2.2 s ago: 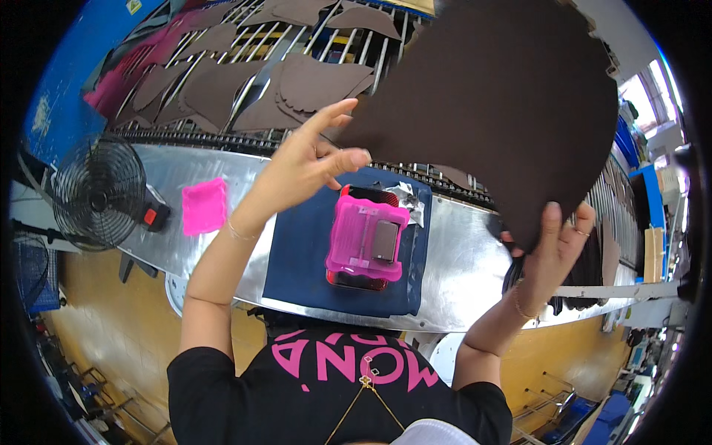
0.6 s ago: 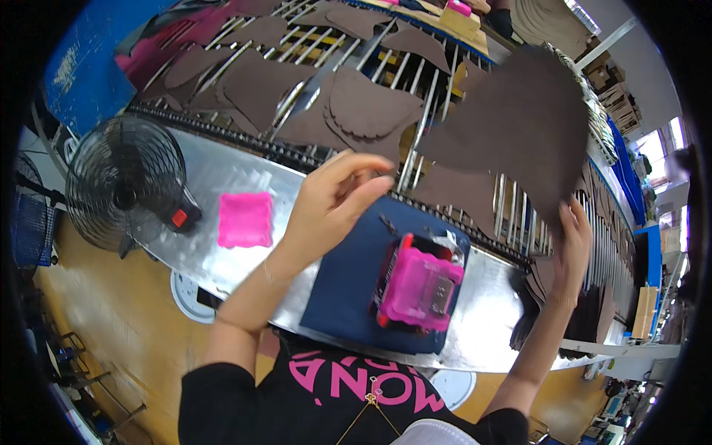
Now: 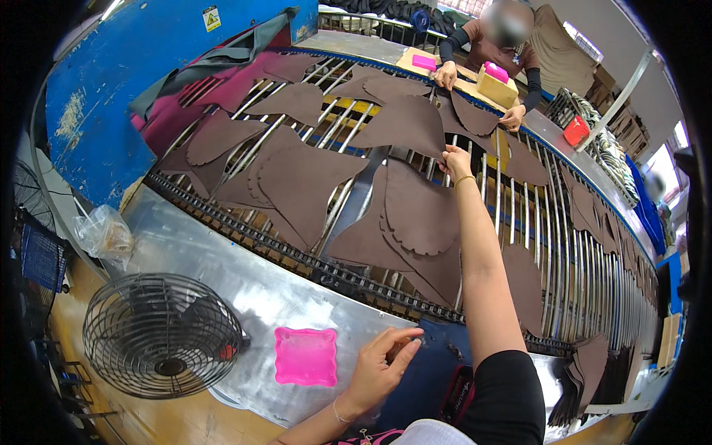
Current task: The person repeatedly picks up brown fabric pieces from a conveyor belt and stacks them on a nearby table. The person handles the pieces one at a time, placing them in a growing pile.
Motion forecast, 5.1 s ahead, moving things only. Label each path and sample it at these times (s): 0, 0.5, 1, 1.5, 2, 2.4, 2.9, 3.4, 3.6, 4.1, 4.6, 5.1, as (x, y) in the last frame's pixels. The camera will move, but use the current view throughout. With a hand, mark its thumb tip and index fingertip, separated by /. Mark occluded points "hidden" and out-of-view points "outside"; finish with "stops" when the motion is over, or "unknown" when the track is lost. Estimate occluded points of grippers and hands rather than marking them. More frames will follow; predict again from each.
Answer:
brown scalloped fabric piece: (592, 362) (592, 362) (592, 362) (591, 362) (594, 363) (625, 343) (541, 330) (538, 408) (570, 420) (626, 347) (492, 250) (473, 256)
left hand: (416, 344)/(420, 332) (414, 338)/(416, 325) (408, 332)/(410, 313) (434, 346)/(436, 328) (445, 353)/(447, 339) (516, 371)/(521, 345) (418, 398)/(419, 381) (474, 403)/(480, 399) (503, 418)/(507, 415) (581, 327)/(587, 312) (431, 346)/(423, 313) (443, 330)/(439, 295)
right hand: (443, 152)/(440, 146) (486, 191)/(487, 181) (580, 392)/(583, 399) (580, 388)/(584, 395) (582, 390)/(593, 390) (611, 393)/(614, 384) (514, 403)/(519, 399) (536, 418)/(540, 414) (561, 430)/(566, 425) (621, 359)/(619, 357) (506, 286)/(510, 272) (594, 369)/(598, 370)

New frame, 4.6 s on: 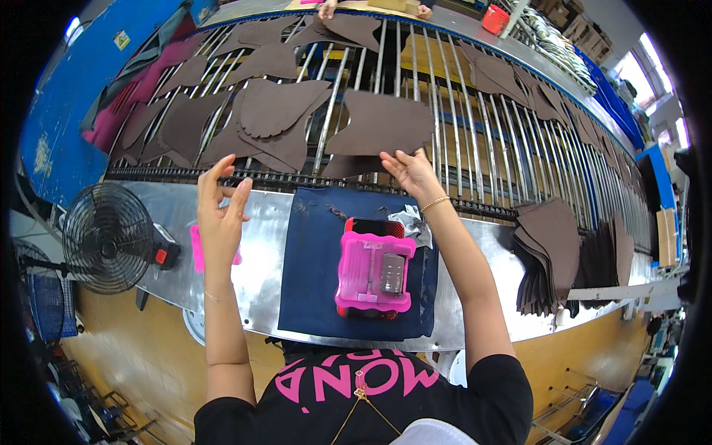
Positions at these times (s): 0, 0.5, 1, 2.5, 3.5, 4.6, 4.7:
brown scalloped fabric piece: (380, 125) (363, 136) stops
brown scalloped fabric piece: (553, 236) (553, 236) (554, 231) (423, 217) (473, 157) (328, 108) (328, 108)
brown scalloped fabric piece: hidden hidden hidden hidden (556, 249) (549, 232) (549, 234)
left hand: (250, 182)/(235, 156) (277, 176)/(264, 148) (293, 184)/(279, 152) (291, 233)/(291, 231) (502, 79)/(500, 73) (285, 161)/(286, 132) (291, 165)/(291, 135)
right hand: (398, 151)/(404, 139) (560, 238)/(567, 242) (560, 271)/(575, 275) (454, 272)/(456, 266) (493, 178)/(499, 181) (559, 263)/(564, 269) (557, 274)/(563, 281)

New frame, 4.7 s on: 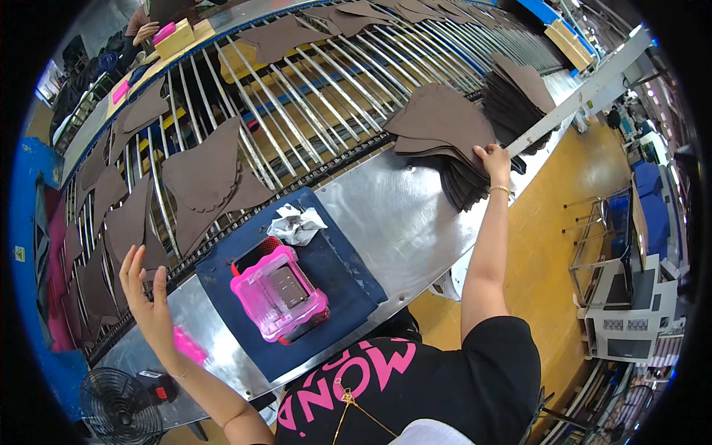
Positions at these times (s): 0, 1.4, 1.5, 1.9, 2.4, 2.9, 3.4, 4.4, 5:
brown scalloped fabric piece: (443, 117) (200, 236) (234, 234) (363, 229) (344, 108) (208, 153) (215, 171) (190, 192) (190, 192)
brown scalloped fabric piece: hidden (432, 124) (432, 124) (432, 124) (432, 124) (432, 124) (431, 118) (259, 147) (163, 207)
left hand: (158, 267)/(142, 247) (153, 337)/(153, 333) (178, 325)/(179, 326) (257, 281)/(257, 274) (250, 114)/(240, 103) (190, 192)/(173, 188) (198, 205)/(179, 207) (226, 192)/(215, 173) (137, 315)/(136, 292)
right hand: (476, 146)/(488, 147) (302, 261)/(295, 260) (330, 249)/(324, 248) (415, 218)/(412, 210) (455, 132)/(450, 125) (470, 142)/(487, 142) (471, 140)/(491, 139) (453, 100)/(453, 92) (267, 212)/(272, 184)

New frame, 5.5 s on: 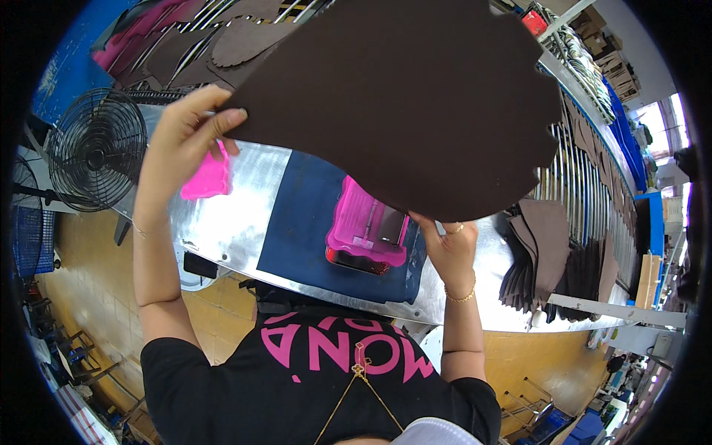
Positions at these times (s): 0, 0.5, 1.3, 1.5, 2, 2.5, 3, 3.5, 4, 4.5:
brown scalloped fabric piece: (412, 106) (468, 246) outside outside (344, 12) (335, 9) stops
brown scalloped fabric piece: (547, 234) (547, 234) (547, 234) (547, 234) (547, 234) (547, 234) (548, 231) (547, 233) (568, 211) (441, 81)
left hand: (241, 119)/(242, 110) (352, 199)/(365, 193) (268, 108)/(274, 100) (261, 114)/(267, 111) (267, 126)/(273, 124) (267, 122)/(272, 120) (269, 117)/(276, 117) (273, 132)/(278, 131) (299, 125)/(304, 125) (284, 101)/(289, 105)
right hand: (414, 217)/(417, 211) (481, 277)/(486, 268) (452, 58)/(454, 53) (401, 29)/(404, 24) (383, 34)/(390, 30) (489, 114)/(494, 107) (540, 272)/(545, 283) (540, 267)/(554, 277) (574, 255)/(582, 251) (459, 193)/(476, 175)

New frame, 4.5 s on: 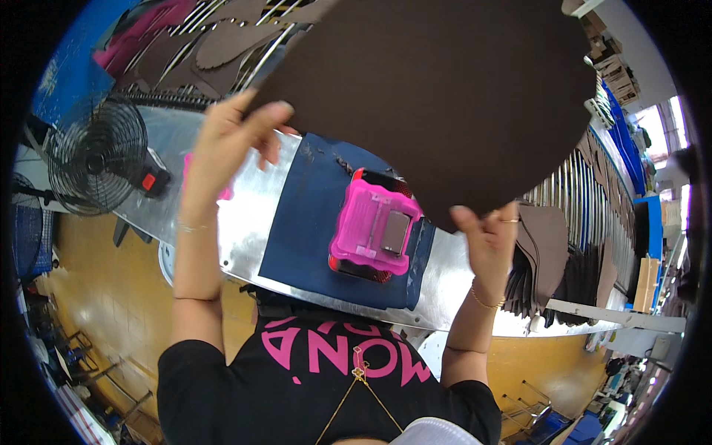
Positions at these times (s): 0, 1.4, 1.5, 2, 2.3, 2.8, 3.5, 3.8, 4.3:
brown scalloped fabric piece: (445, 95) (497, 122) (465, 120) (434, 115) stops
brown scalloped fabric piece: (544, 239) (544, 239) (544, 239) (544, 239) (546, 238) (548, 136) (417, 145) (477, 239) (548, 248)
left hand: (283, 111)/(289, 114) (359, 151)/(363, 119) (316, 148)/(317, 118) (303, 145)/(308, 123) (322, 149)/(328, 124) (363, 136)/(364, 105) (260, 161)/(261, 159) (353, 200)/(354, 194) (462, 181)/(460, 176)
right hand: (459, 204)/(476, 185) (509, 181)/(510, 175) (481, 157)/(481, 154) (541, 268)/(550, 277) (543, 276)/(550, 284) (559, 228)/(555, 221) (426, 238)/(431, 231) (467, 276)/(474, 269) (551, 293)/(554, 292)

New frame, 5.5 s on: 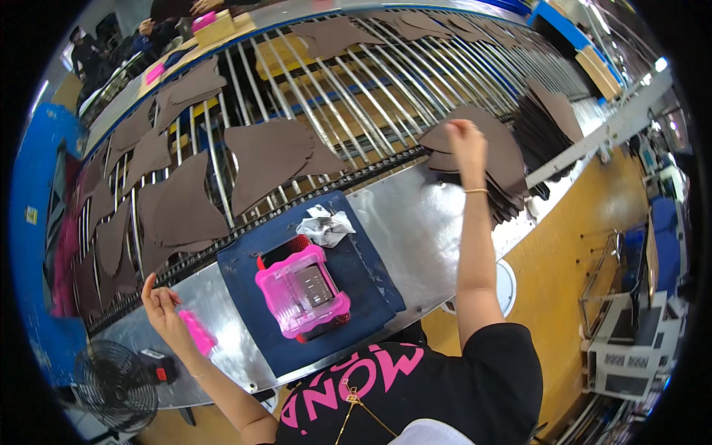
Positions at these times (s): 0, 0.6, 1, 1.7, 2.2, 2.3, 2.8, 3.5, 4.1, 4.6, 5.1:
brown scalloped fabric piece: (495, 145) (479, 140) (480, 138) (240, 155) (242, 159) (235, 163) (212, 175) (231, 242) (455, 224) (335, 101) (253, 112)
left hand: (162, 285)/(153, 270) (197, 269)/(202, 263) (204, 273)/(207, 269) (186, 255)/(191, 245) (183, 267)/(187, 257) (181, 271)/(185, 261) (139, 294)/(138, 287) (174, 327)/(174, 329) (343, 279)/(338, 274) (259, 41)/(262, 38) (201, 32)/outside
right hand: (450, 127)/(454, 126) (497, 171)/(511, 171) (502, 150)/(516, 144) (348, 202)/(334, 164) (346, 208)/(337, 195) (343, 209)/(334, 195) (316, 243)/(345, 233) (332, 267)/(324, 260) (499, 222)/(498, 221) (403, 119)/(408, 107) (289, 130)/(290, 125)

